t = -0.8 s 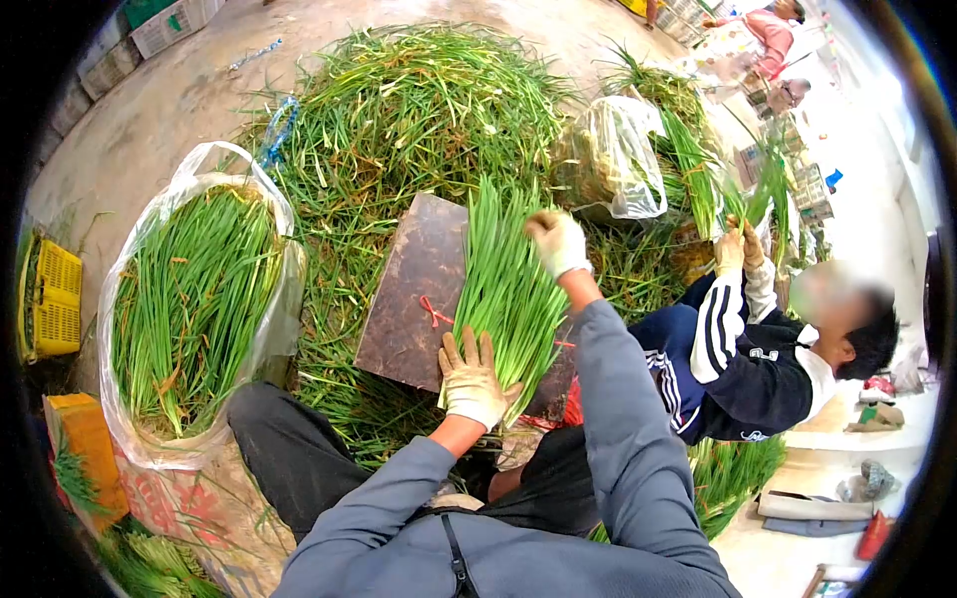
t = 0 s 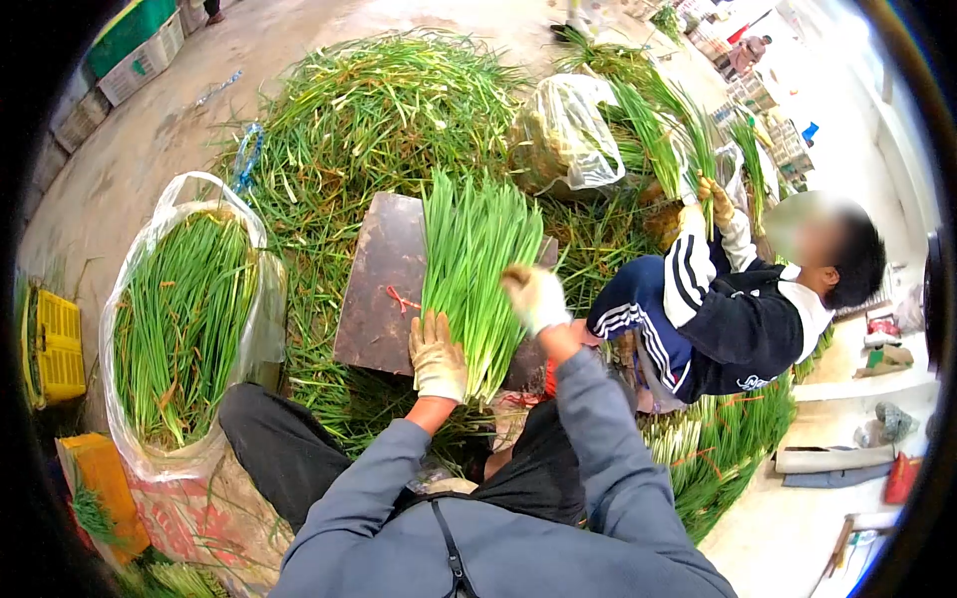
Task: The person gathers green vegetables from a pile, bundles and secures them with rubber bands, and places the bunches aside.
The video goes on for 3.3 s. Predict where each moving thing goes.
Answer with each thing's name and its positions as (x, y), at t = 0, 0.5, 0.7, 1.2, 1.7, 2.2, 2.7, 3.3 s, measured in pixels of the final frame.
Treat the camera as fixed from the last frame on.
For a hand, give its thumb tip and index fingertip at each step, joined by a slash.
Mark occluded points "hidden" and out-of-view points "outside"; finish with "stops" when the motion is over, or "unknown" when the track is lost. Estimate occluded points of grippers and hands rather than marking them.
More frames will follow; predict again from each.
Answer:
yellowed chive leaf: hidden hidden hidden hidden hidden (382, 299) (414, 331) outside
left hand: (458, 346)/(439, 314) (459, 347)/(447, 312) (485, 356)/(476, 331) (484, 357)/(466, 328) (489, 363)/(464, 329) (447, 339)/(447, 311) (452, 391)/(481, 338) unknown
right hand: (504, 281)/(505, 274) (499, 335)/(512, 320) (493, 320)/(492, 315) (482, 295)/(491, 295) (496, 318)/(499, 314) (438, 342)/(433, 327) (439, 406)/(433, 398) outside

